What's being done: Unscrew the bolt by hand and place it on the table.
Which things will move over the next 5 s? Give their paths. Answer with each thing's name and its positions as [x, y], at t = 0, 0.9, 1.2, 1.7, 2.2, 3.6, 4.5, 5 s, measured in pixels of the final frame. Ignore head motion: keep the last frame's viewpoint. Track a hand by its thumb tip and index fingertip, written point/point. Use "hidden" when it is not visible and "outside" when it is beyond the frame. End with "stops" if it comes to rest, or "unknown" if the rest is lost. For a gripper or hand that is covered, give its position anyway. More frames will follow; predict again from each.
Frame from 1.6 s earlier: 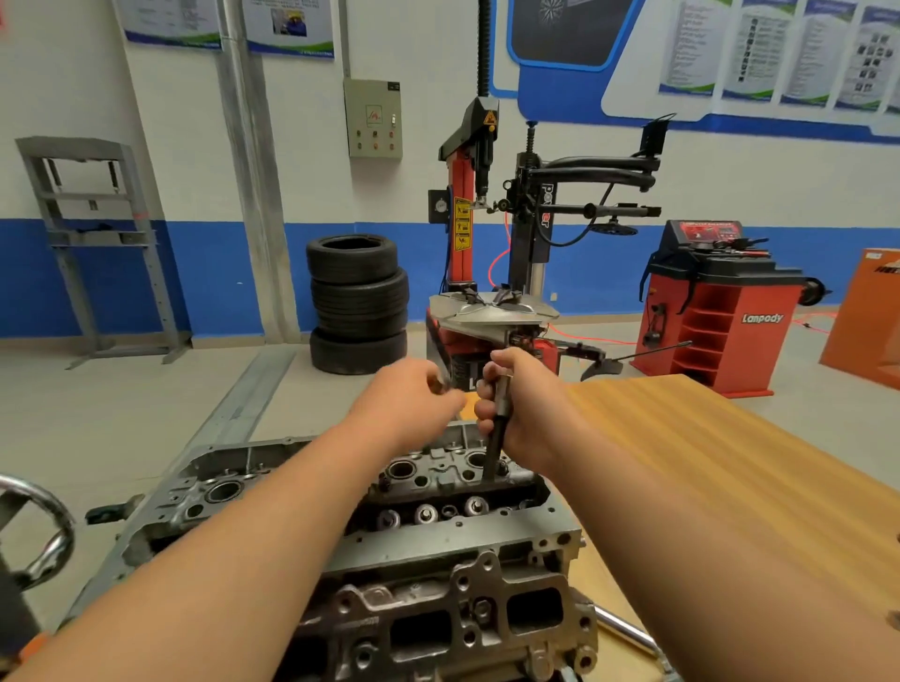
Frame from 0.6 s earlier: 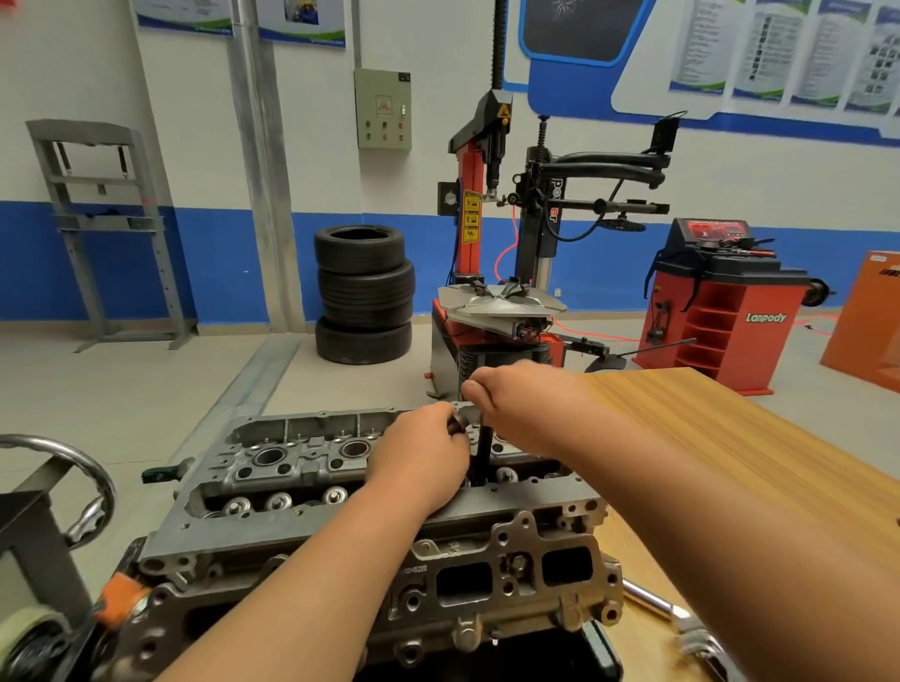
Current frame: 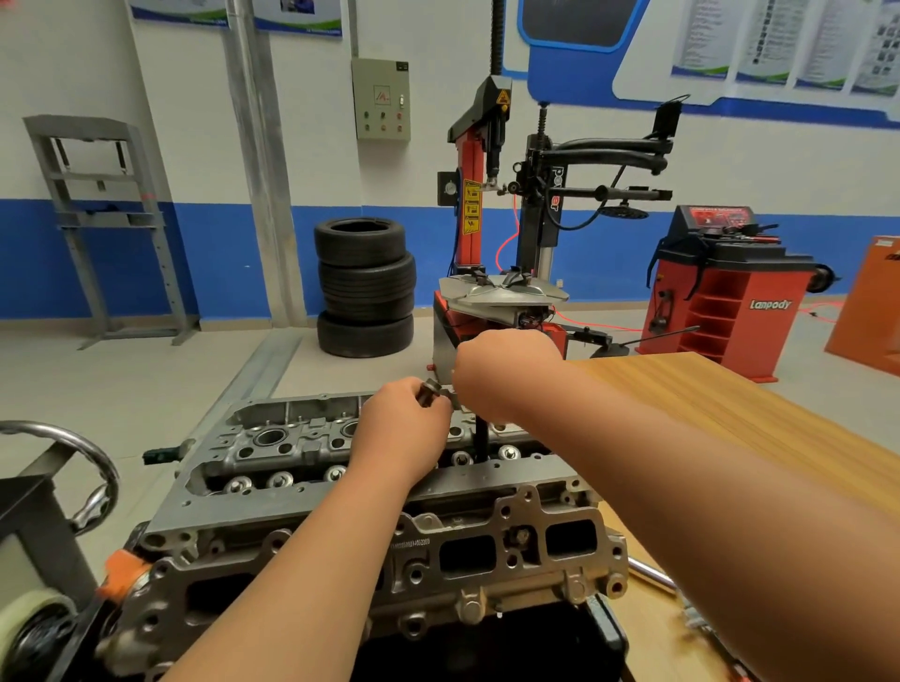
right hand: [478, 375]/[480, 380] [462, 340]/[447, 374] [450, 345]/[453, 376] [459, 351]/[475, 384] [457, 333]/[463, 376] [461, 330]/[455, 366] [448, 326]/[447, 369] [437, 330]/[457, 376]

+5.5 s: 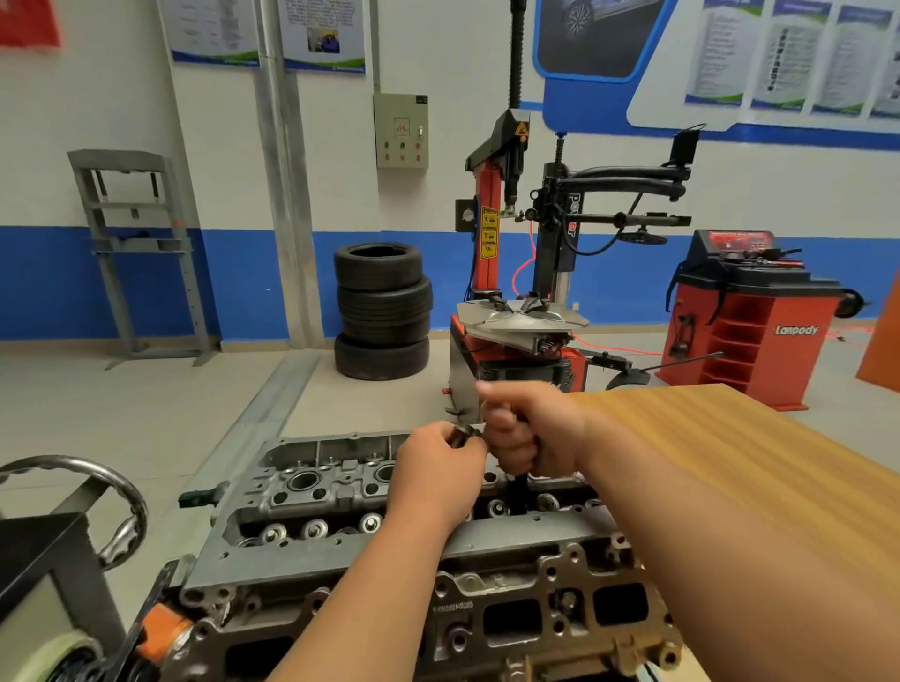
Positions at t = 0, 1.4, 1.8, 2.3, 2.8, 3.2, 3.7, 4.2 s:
right hand: [469, 382]/[502, 415] [487, 390]/[505, 429] [477, 393]/[507, 426] [480, 380]/[515, 415] [478, 392]/[520, 422] [482, 382]/[510, 428] [485, 385]/[503, 429] [475, 386]/[498, 428]

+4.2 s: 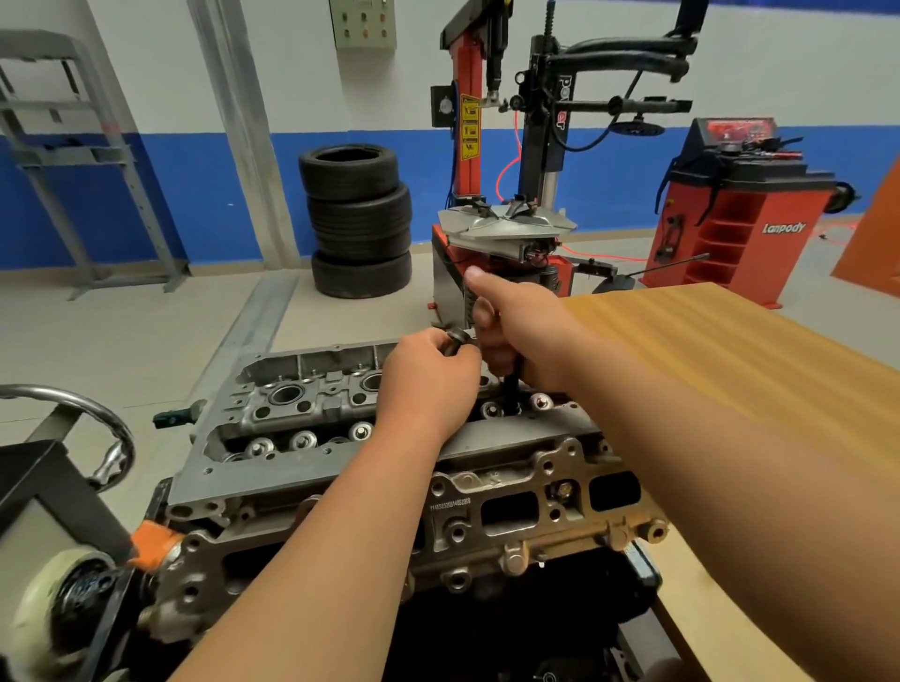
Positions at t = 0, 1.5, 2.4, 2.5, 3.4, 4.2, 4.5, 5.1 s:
chrome socket with long black bit: [512, 377] [512, 383] [510, 375] [513, 372] [516, 366] [519, 354] [518, 358] [518, 367]
dark flange-head bolt: [453, 342] [450, 342] [451, 346] [450, 346] [458, 346] [495, 351] [496, 355] [466, 341]
left hand: [466, 343]/[461, 371] [463, 346]/[458, 371] [466, 347]/[465, 368] [470, 345]/[468, 368] [475, 348]/[469, 374] [531, 370]/[529, 365] [530, 362]/[519, 371] [512, 360]/[497, 377]
right hand: [465, 285]/[491, 328] [472, 286]/[511, 317] [463, 292]/[496, 319] [478, 294]/[485, 331] [472, 328]/[537, 325] [488, 315]/[534, 321] [497, 304]/[527, 317] [477, 296]/[516, 314]

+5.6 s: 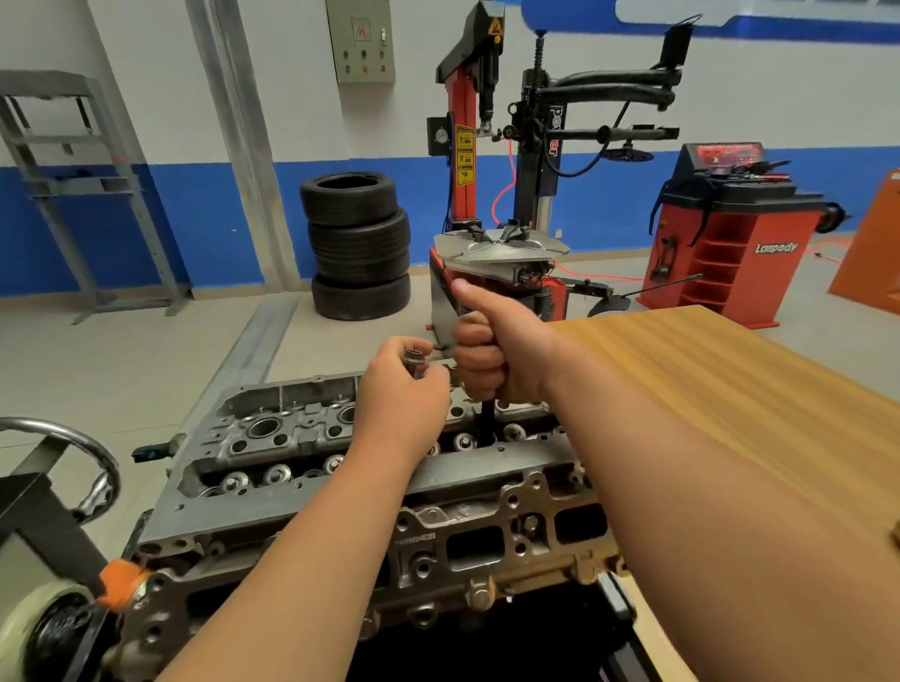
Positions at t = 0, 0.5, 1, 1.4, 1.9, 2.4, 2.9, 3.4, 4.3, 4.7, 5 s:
dark flange-head bolt: [415, 363] [421, 367] [419, 363] [417, 362] [406, 356] [397, 350] [411, 355] stops
left hand: [437, 362]/[438, 346] [440, 366]/[442, 359] [433, 360]/[441, 359] [434, 358]/[442, 361] [425, 342]/[426, 351] [417, 331]/[420, 347] [428, 337]/[433, 348] [422, 342]/[429, 352] [428, 341]/[433, 347] [429, 342]/[431, 346] [422, 338]/[428, 349]
right hand: [451, 281]/[488, 335] [452, 310]/[484, 348] [442, 343]/[475, 361] [443, 331]/[462, 363] [436, 326]/[455, 357] [445, 284]/[468, 341] [440, 301]/[455, 351] [429, 325]/[462, 358] [447, 301]/[452, 346] [446, 325]/[449, 337] [434, 330]/[444, 358]

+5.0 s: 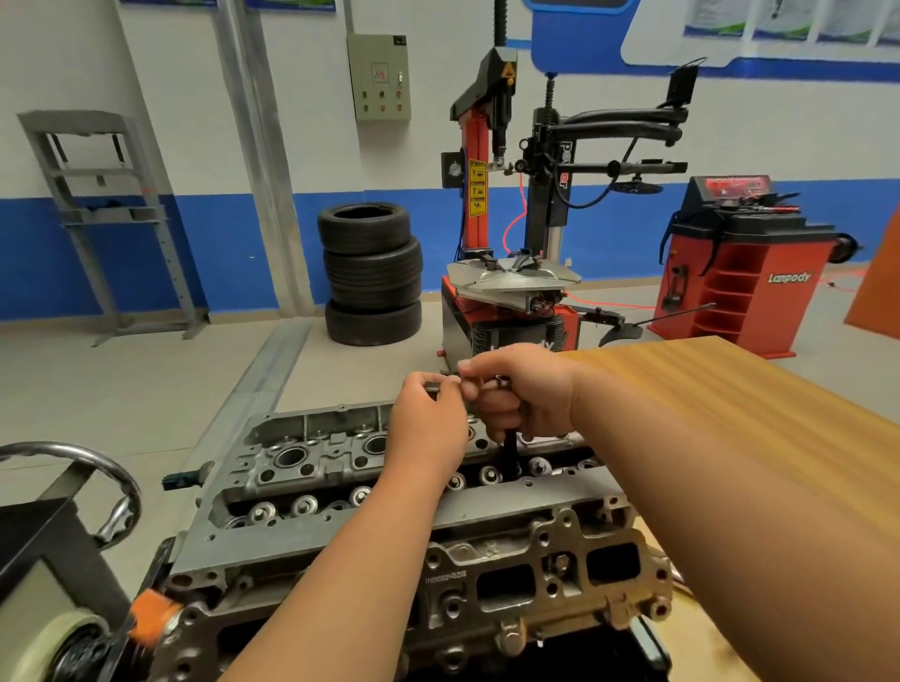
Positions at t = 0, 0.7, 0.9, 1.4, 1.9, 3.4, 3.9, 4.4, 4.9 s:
chrome socket with long black bit: [509, 433] [500, 429] [504, 426] [497, 427] hidden [506, 411] stops
dark flange-head bolt: [435, 388] [699, 455] [701, 521] hidden hidden hidden hidden hidden hidden
left hand: [447, 370]/[454, 381] [552, 366]/[548, 363] [560, 360]/[553, 395] [523, 332]/[525, 353] [512, 322]/[539, 374] [526, 390]/[520, 388] [535, 390]/[516, 390] [533, 393]/[517, 395] [536, 393]/[513, 398]
right hand: [460, 362]/[472, 391] [709, 459]/[719, 494] [723, 534]/[737, 557] [537, 348]/[529, 346] [541, 394]/[542, 400] [548, 421]/[559, 426] [560, 371]/[566, 383] [567, 589]/[564, 586] outside

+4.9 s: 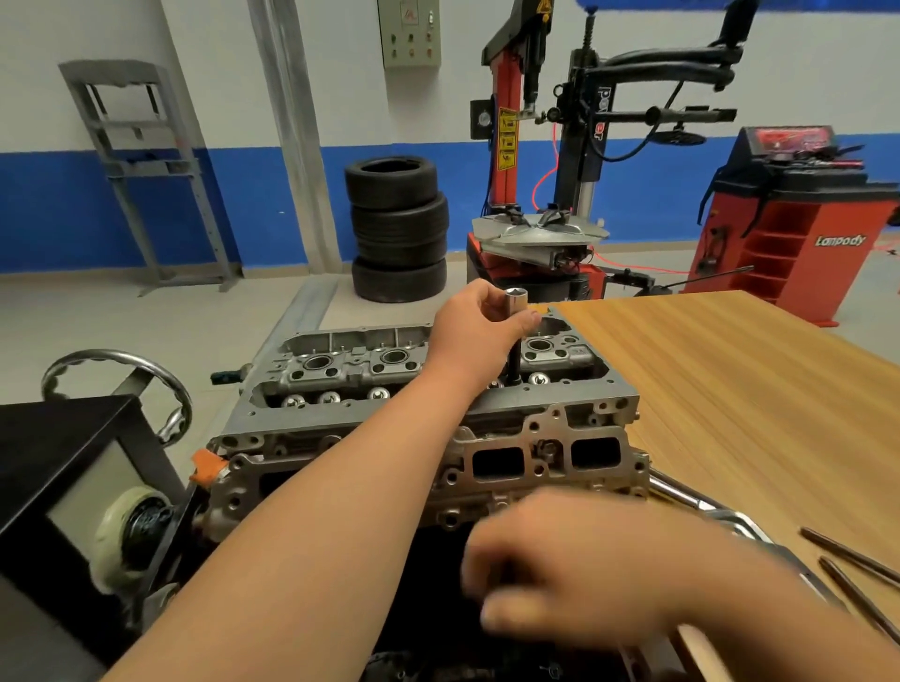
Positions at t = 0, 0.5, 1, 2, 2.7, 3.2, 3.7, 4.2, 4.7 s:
small shiny metal cylinder: hidden hidden hidden hidden hidden [455, 357] [501, 398] [479, 615] hidden
left hand: [539, 310]/[516, 313] [534, 305]/[531, 299] [533, 303]/[510, 297] [538, 309]/[497, 310] [466, 348]/[456, 350] [449, 329]/[454, 343] [496, 363]/[493, 382] [492, 508]/[494, 508] [529, 308]/[529, 281]
right hand: [492, 612]/[471, 607] [534, 307]/[538, 306] [533, 310]/[543, 306] [532, 320]/[554, 309] [544, 324]/[552, 318] [542, 325]/[554, 313] [543, 326]/[555, 314] [545, 324]/[560, 312] [538, 324]/[559, 309]

